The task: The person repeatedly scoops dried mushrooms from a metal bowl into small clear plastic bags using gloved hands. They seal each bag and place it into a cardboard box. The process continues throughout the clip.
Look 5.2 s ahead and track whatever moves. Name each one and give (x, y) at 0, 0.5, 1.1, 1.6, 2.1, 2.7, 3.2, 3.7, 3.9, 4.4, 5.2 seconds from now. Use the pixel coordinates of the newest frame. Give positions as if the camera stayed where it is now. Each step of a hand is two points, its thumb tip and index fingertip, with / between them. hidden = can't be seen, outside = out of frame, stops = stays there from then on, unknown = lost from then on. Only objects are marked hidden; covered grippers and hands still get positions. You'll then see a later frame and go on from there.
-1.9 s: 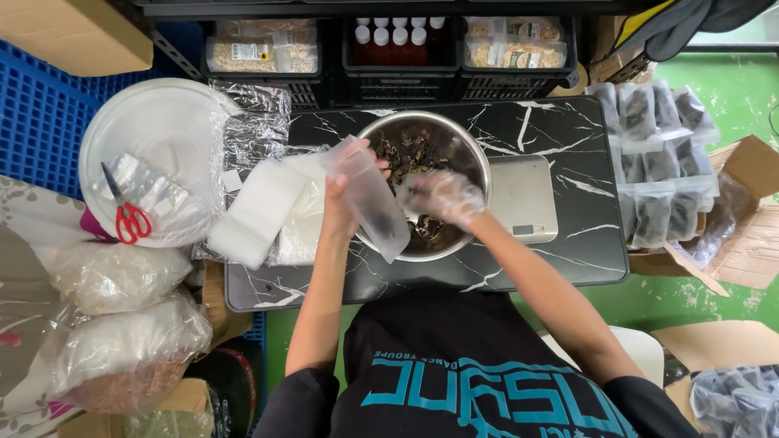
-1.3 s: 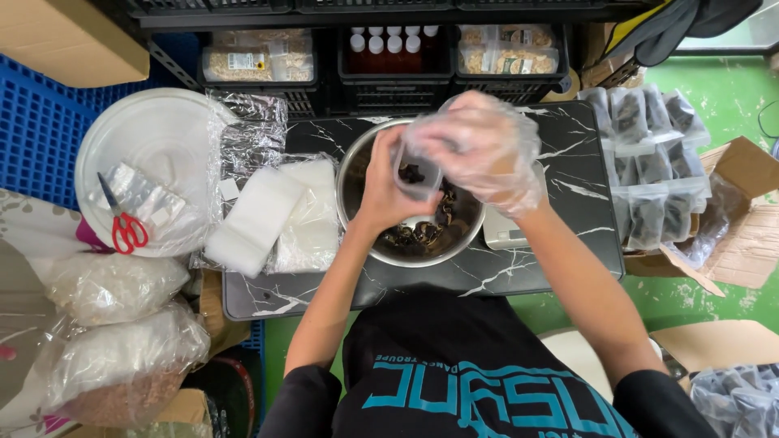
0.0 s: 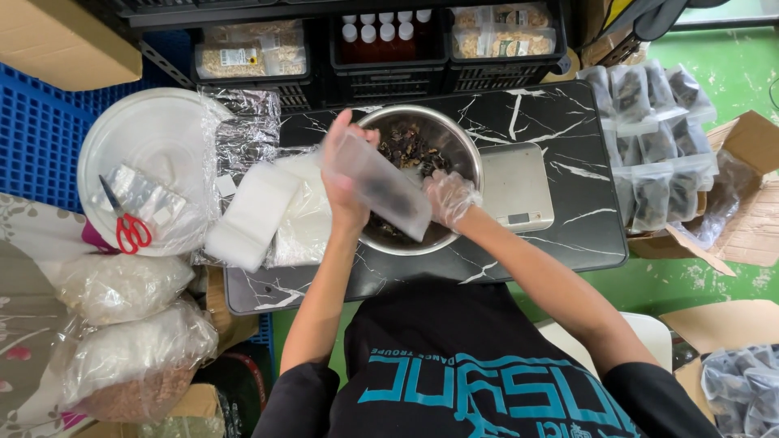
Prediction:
frosted plastic zip pouch: (377, 185) (340, 189) (338, 181) (379, 190) (356, 175) (380, 157) (410, 141) (387, 137) (374, 136) (388, 134) (389, 134)
left hand: (376, 154)/(352, 115) (283, 156)/(329, 110) (311, 172)/(294, 110) (408, 205)/(368, 160) (422, 194)/(419, 148) (463, 168)/(463, 165) (423, 178)/(370, 141) (387, 125)/(377, 123) (369, 118)/(366, 122) (408, 125)/(398, 131) (387, 134)/(420, 110)
right hand: (432, 205)/(434, 193) (444, 149)/(436, 136) (438, 177)/(427, 173) (438, 141)/(437, 141) (429, 186)/(417, 170) (436, 160)/(424, 146) (462, 154)/(440, 154) (444, 177)/(449, 168) (457, 175)/(445, 167) (415, 153)/(407, 144) (424, 152)/(428, 142)

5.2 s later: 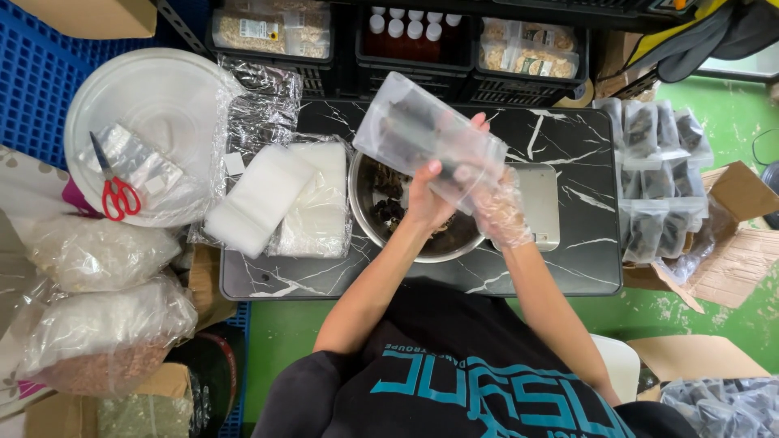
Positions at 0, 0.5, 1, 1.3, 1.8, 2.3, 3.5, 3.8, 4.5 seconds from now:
frosted plastic zip pouch: (430, 139) (406, 131) (426, 114) (421, 110) (418, 102) (411, 120) (405, 92) (407, 86) (409, 87)
left hand: (434, 139)/(470, 120) (416, 133)/(447, 128) (432, 135)/(465, 132) (432, 134)/(474, 120) (420, 131)/(476, 126) (410, 135)/(459, 112) (379, 88)/(429, 74) (387, 93)/(438, 60) (400, 102)/(452, 74)
right hand: (459, 161)/(465, 152) (467, 179)/(464, 174) (450, 161)/(445, 156) (452, 141)/(447, 137) (445, 149)/(442, 144) (446, 141)/(449, 135) (419, 124)/(435, 111) (423, 127)/(443, 112) (436, 131)/(435, 121)

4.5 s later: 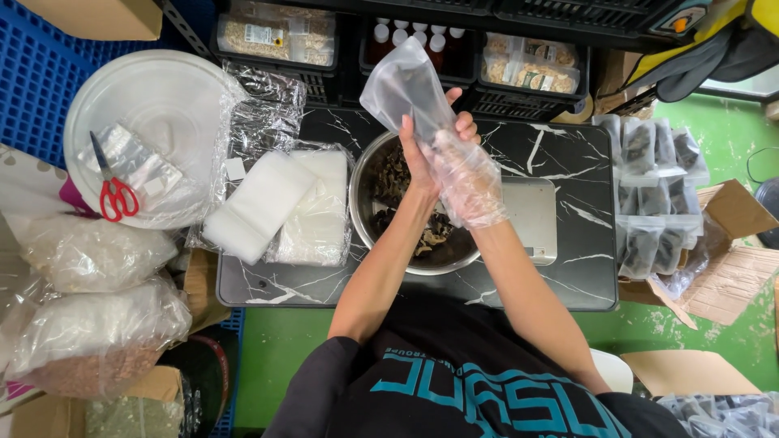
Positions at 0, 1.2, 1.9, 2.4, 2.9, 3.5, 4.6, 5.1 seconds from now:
frosted plastic zip pouch: (415, 102) (411, 113) (421, 109) (415, 97) (439, 107) (428, 118) (426, 161) (428, 151)
left hand: (405, 117)/(458, 90) (386, 120)/(435, 92) (407, 105)/(447, 105) (420, 123)/(463, 115) (438, 126)/(476, 121) (438, 130)/(451, 117) (431, 122)/(452, 124) (420, 94)/(414, 127)
right hand: (440, 147)/(439, 137) (461, 151)/(441, 135) (460, 118)/(453, 102) (451, 119)/(442, 105) (466, 149)/(450, 140) (499, 142)/(471, 141) (453, 212)/(412, 193) (472, 183)/(427, 173)

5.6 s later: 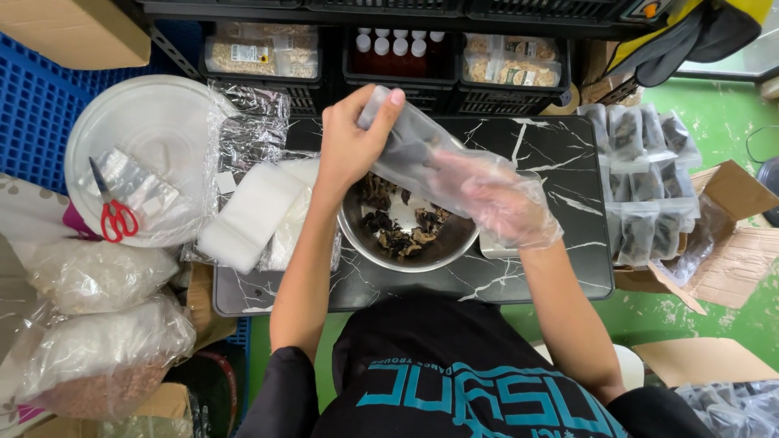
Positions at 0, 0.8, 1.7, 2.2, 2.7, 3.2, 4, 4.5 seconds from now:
frosted plastic zip pouch: (424, 151) (427, 174) (402, 155) (386, 151) (401, 178) (415, 180) (422, 196) (422, 195)
left hand: (402, 99)/(386, 127) (445, 191)/(445, 170) (390, 164)/(402, 145) (363, 139)/(378, 128) (398, 151)/(403, 153) (418, 202)/(430, 164) (423, 214)/(440, 181) (435, 207)/(440, 191)
right hand: (457, 184)/(415, 150) (447, 170)/(446, 176) (401, 160)/(402, 151) (404, 194)/(408, 180) (465, 155)/(468, 159) (445, 155)/(439, 156) (421, 167)/(416, 162) (430, 172)/(423, 163)

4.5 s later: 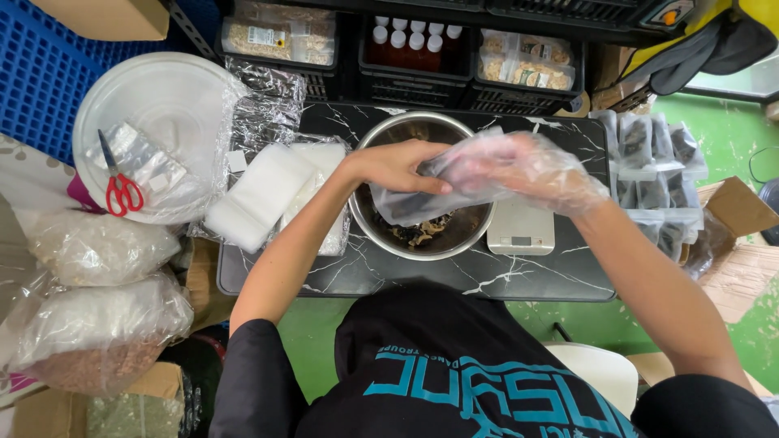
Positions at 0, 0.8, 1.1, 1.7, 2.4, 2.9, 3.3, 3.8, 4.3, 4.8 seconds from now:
frosted plastic zip pouch: (441, 178) (457, 144) (442, 132) (410, 185) (407, 163) (382, 189) (418, 176) (426, 173) (431, 174) (468, 169)
left hand: (452, 191)/(457, 177) (454, 169)/(441, 85) (463, 155)/(426, 91) (440, 198)/(411, 157) (430, 184)/(408, 116) (351, 151)/(392, 114) (437, 166)/(441, 109) (466, 164)/(466, 91) (475, 164)/(475, 88) (510, 188)/(521, 67)
right hand: (452, 153)/(444, 146) (502, 109)/(464, 112) (457, 105)/(455, 121) (446, 205)/(449, 206) (451, 132)/(440, 104) (419, 206)/(405, 195) (462, 137)/(454, 118) (454, 143)/(468, 159) (455, 154)/(458, 160) (486, 150)/(486, 170)

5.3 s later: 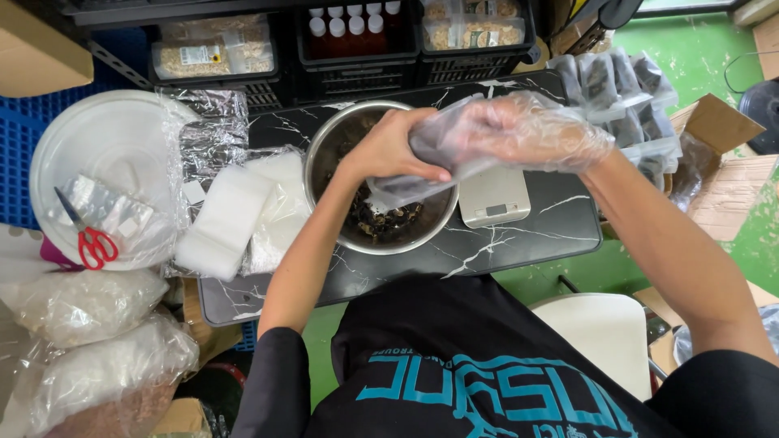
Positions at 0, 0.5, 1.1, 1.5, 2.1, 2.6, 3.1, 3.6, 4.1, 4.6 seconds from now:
frosted plastic zip pouch: (436, 152) (489, 144) (524, 133) (514, 152) (521, 150) stops
handful of dried mushrooms: hidden hidden hidden hidden hidden hidden hidden hidden (546, 121) (554, 136)
left hand: (451, 182)/(448, 129) (483, 174)/(489, 148) (486, 151)/(474, 99) (382, 152)/(371, 130) (388, 193)/(389, 181) (339, 191)/(345, 185) (320, 202)/(325, 196) (351, 184)/(357, 181) (382, 169)/(383, 152) (535, 180)/(505, 123)
right hand: (452, 137)/(460, 149) (513, 128)/(532, 136) (570, 118)/(562, 124) (523, 151)/(525, 150) (623, 179)/(601, 219) (408, 205)/(403, 203) (395, 182)/(378, 163) (384, 216)/(383, 213) (534, 133)/(532, 110) (559, 145)/(543, 118)

